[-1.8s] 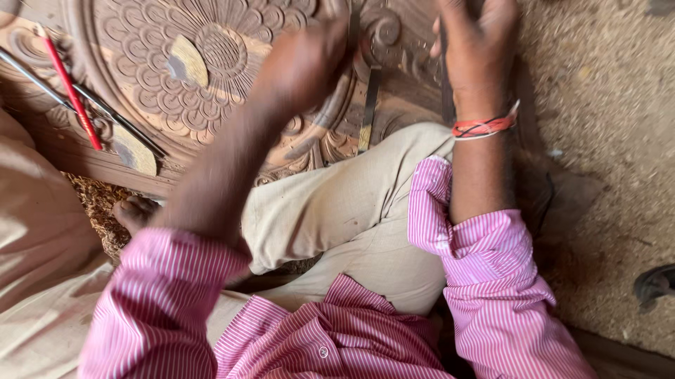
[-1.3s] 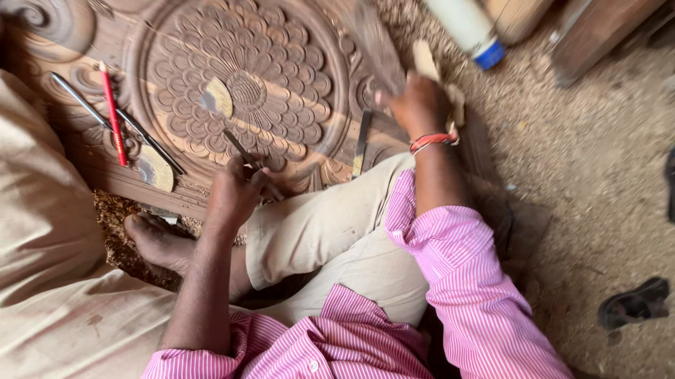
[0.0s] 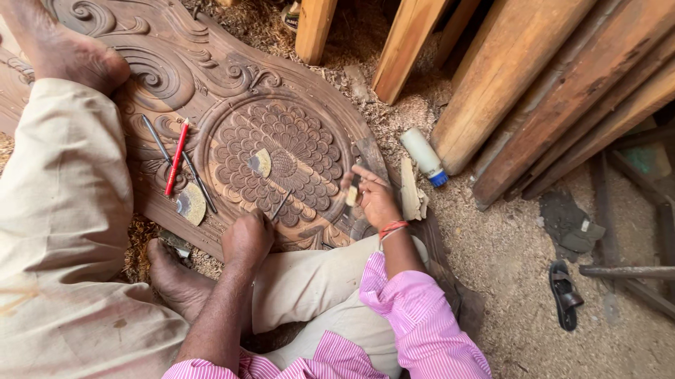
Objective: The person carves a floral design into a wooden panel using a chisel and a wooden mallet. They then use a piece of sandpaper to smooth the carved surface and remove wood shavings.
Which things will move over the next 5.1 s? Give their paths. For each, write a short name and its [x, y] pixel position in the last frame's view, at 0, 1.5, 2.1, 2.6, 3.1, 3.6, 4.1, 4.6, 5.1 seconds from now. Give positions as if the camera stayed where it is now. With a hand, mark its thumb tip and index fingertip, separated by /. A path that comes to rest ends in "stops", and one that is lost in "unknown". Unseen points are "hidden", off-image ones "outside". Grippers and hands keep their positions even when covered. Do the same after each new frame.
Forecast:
thin metal scraper blade with yellow band: [351, 196] [350, 179] [347, 191] [354, 191] [353, 201] [353, 192] [357, 188] [356, 176] [367, 181]
left hand: [269, 218]/[261, 221] [264, 199]/[252, 193] [264, 198]/[253, 192] [264, 198]/[253, 191] [266, 202]/[255, 199] stops
right hand: [360, 183]/[354, 166] [336, 193]/[340, 194] [336, 202]/[340, 200] [343, 195]/[350, 195] [344, 203]/[347, 202] [341, 200]/[344, 200] [344, 202]/[347, 196] [344, 194]/[346, 193] [348, 190]/[352, 189]

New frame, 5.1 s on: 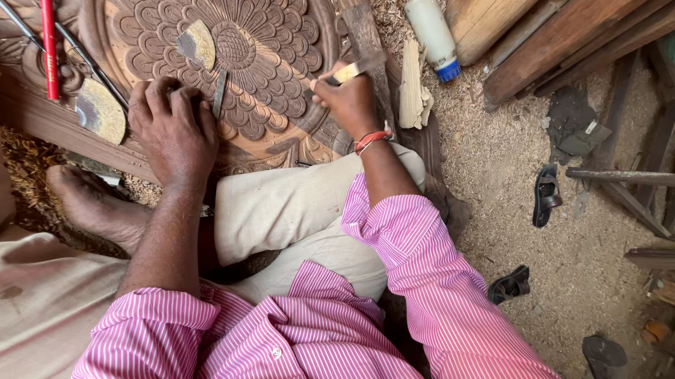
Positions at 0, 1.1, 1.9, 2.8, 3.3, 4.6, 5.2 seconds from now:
thin metal scraper blade with yellow band: [346, 73] [362, 69] [347, 82] [350, 83] [343, 83] [352, 67] [345, 50]
right hand: [316, 83]/[321, 82] [333, 65]/[335, 64] [316, 88]/[327, 84] [321, 80]/[328, 78] [320, 81]/[324, 81] [326, 60]/[331, 57] [329, 50]/[333, 48]

